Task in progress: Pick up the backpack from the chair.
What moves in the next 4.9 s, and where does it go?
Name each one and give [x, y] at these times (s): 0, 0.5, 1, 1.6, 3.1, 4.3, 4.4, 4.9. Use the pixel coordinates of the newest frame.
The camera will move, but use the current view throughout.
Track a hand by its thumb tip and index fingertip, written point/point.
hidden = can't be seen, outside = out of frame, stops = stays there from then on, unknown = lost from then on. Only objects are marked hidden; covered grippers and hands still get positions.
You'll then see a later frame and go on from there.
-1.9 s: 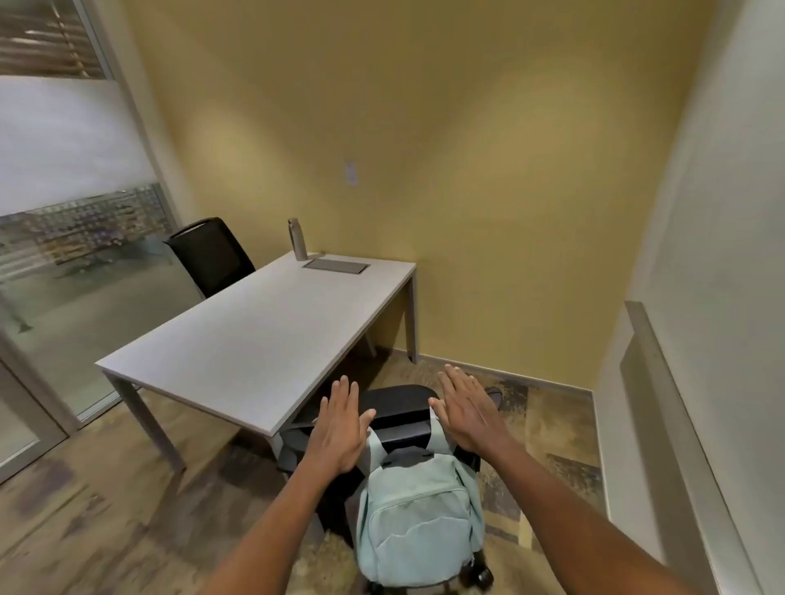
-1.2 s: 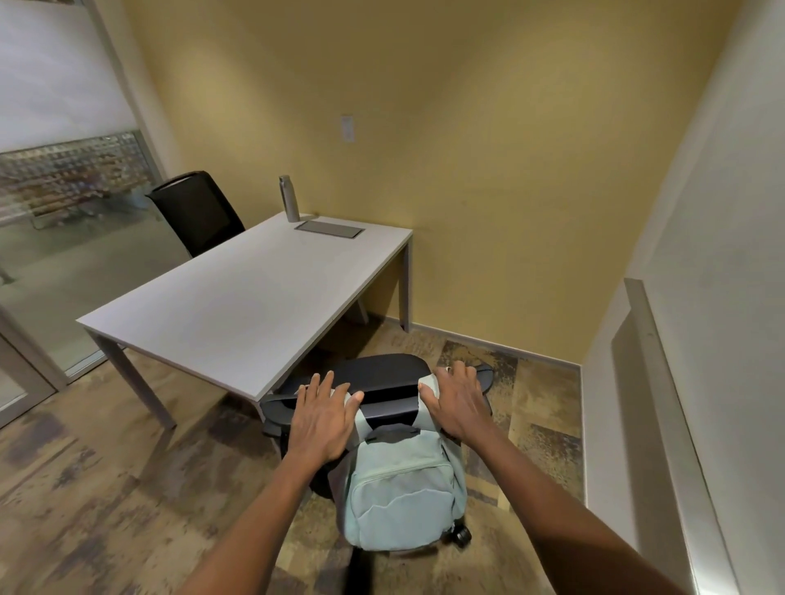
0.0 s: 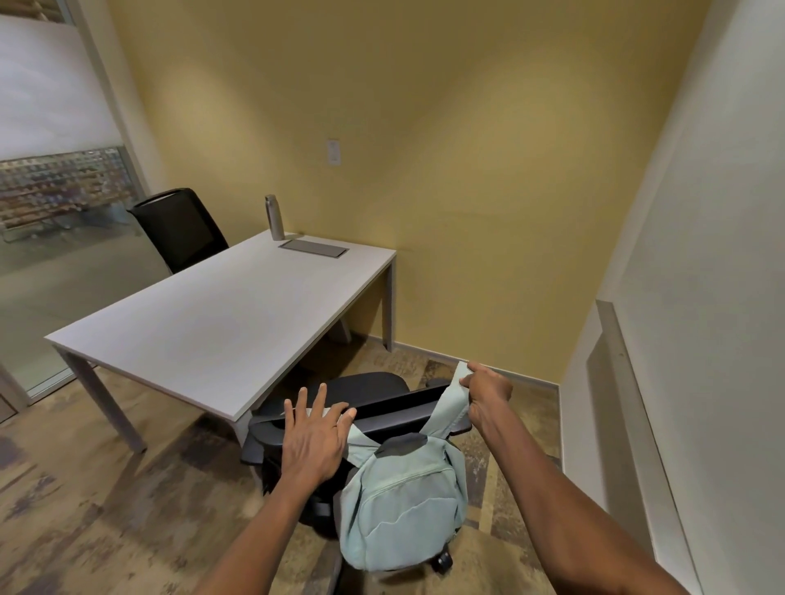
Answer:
mint green and black backpack: [402, 501] [392, 520] [367, 535] [330, 538] [337, 576] [460, 497] [488, 475] [570, 368]
left hand: [348, 410]/[347, 402] [345, 410]/[342, 402] [313, 417]/[309, 423] [258, 423]/[249, 450] [324, 472]/[304, 488] [450, 309]/[444, 319] [467, 293]/[463, 302] [523, 243]/[514, 248]
right hand: [462, 389]/[466, 367] [456, 412]/[454, 395] [411, 423]/[411, 405] [357, 423]/[359, 403] [394, 398]/[396, 384] [456, 383]/[462, 387] [482, 363]/[491, 371] [553, 238]/[556, 244]

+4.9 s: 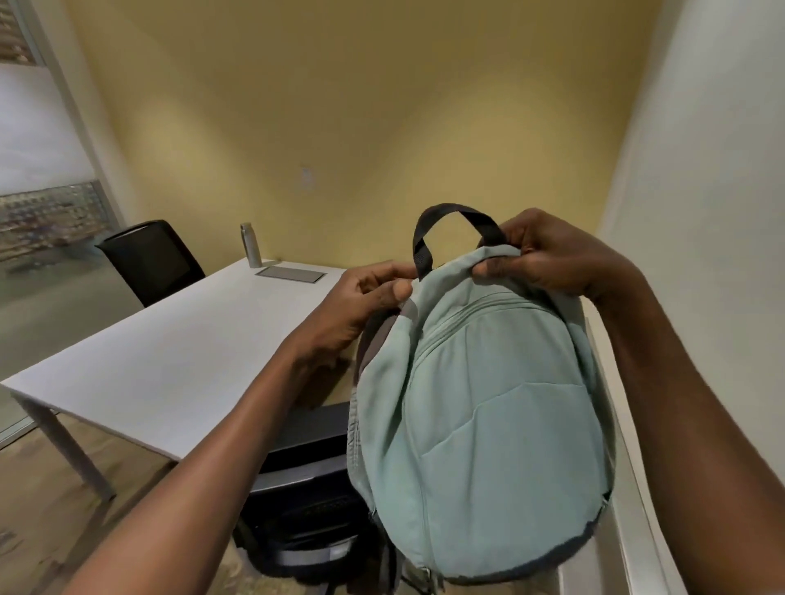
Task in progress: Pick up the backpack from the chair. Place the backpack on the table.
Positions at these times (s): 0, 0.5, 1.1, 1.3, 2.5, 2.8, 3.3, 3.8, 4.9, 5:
mint green and black backpack: [483, 417] [487, 360] [496, 282] [485, 265] [428, 233] [414, 227] [380, 217] [349, 219] [343, 239] [344, 242]
left hand: [419, 284]/[431, 283] [446, 246]/[451, 260] [474, 211]/[479, 222] [462, 200]/[464, 210] [404, 188]/[411, 190] [390, 186]/[391, 192] [356, 180]/[358, 186] [326, 185]/[328, 191] [322, 236]/[322, 249] [325, 238]/[324, 247]
right hand: [471, 271]/[476, 277] [481, 236]/[490, 243] [500, 205]/[504, 210] [483, 198]/[487, 204] [421, 193]/[426, 198] [407, 189]/[414, 193] [372, 182]/[382, 183] [340, 188]/[343, 193] [337, 212]/[331, 204] [340, 230]/[335, 225]

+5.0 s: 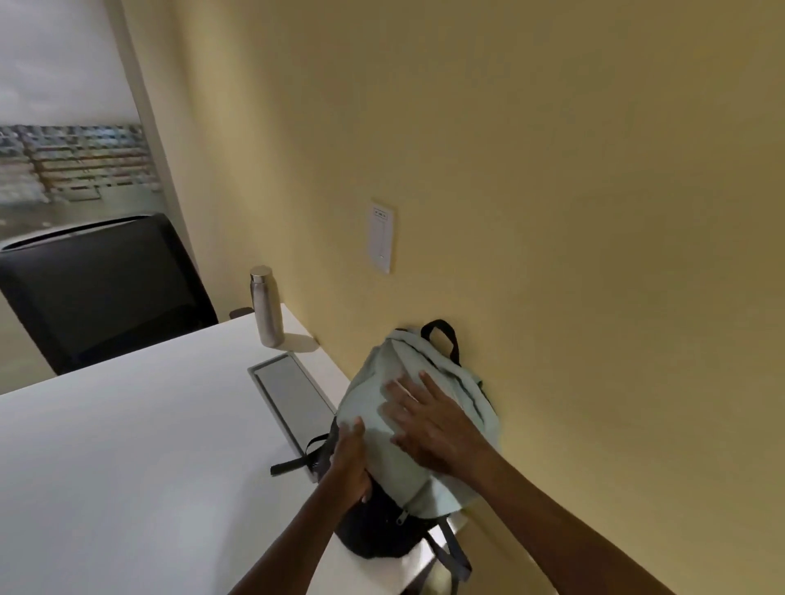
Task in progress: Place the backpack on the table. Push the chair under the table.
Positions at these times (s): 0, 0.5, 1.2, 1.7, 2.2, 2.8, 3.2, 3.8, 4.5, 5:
left hand: [360, 418]/[356, 424] [369, 412]/[354, 401] [376, 465]/[344, 421] [393, 561]/[348, 494] outside outside unknown
right hand: [397, 438]/[392, 407] [419, 435]/[425, 407] [457, 457]/[480, 404] [514, 531]/[534, 452] outside outside unknown

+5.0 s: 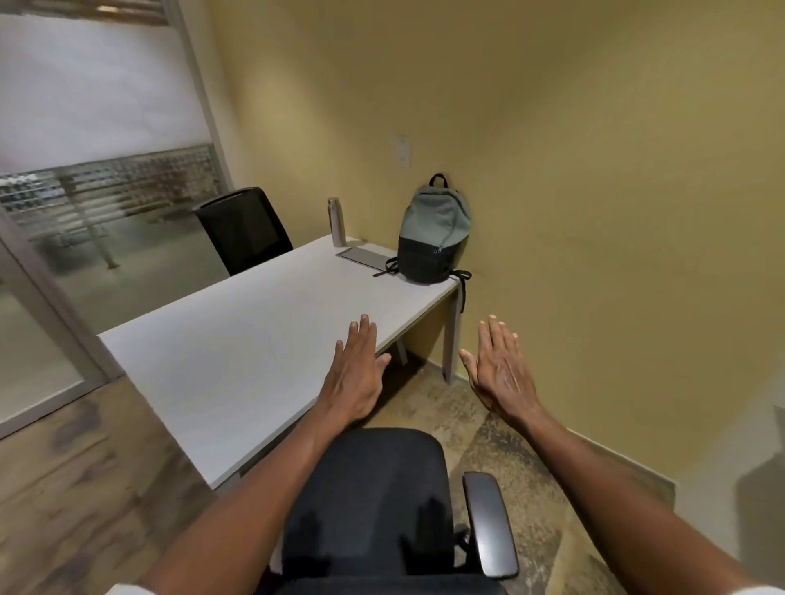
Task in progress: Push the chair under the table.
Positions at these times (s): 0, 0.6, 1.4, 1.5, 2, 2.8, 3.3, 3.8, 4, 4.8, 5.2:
black wheeled office chair with armrests: [374, 528] [374, 528] [374, 528] outside outside [358, 488] [390, 415] [402, 376] [410, 365] [416, 341] [410, 334]
left hand: [383, 354]/[371, 322] [323, 432]/[313, 389] outside/[245, 545] outside/[239, 572] outside/[254, 576] [360, 481]/[345, 433] [413, 392]/[384, 374] [427, 352]/[393, 343] [429, 341]/[393, 334] [421, 317]/[389, 323] [413, 308]/[381, 318]
right hand: [465, 350]/[485, 325] [431, 427]/[460, 387] outside/[354, 570] outside/[344, 591] outside/[356, 570] [415, 468]/[415, 420] [461, 357]/[447, 344] [467, 322]/[446, 313] [466, 314]/[443, 304] [448, 293]/[425, 287] [436, 288]/[416, 282]

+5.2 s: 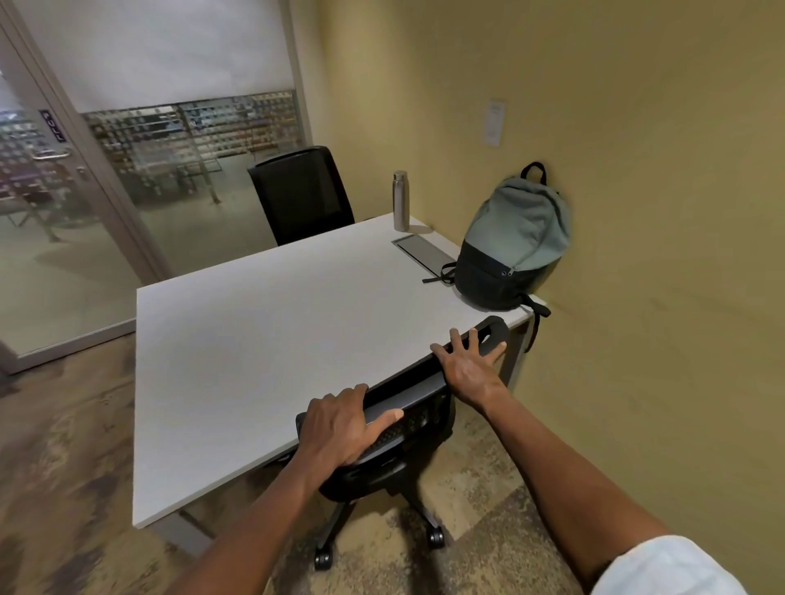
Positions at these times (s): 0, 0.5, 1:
black wheeled office chair with armrests: [390, 442] [380, 426] [373, 442]
left hand: [398, 409]/[362, 396] [385, 395]/[355, 379] [373, 385]/[349, 356]
right hand: [463, 361]/[438, 342] [451, 360]/[429, 338] [441, 379]/[442, 336]

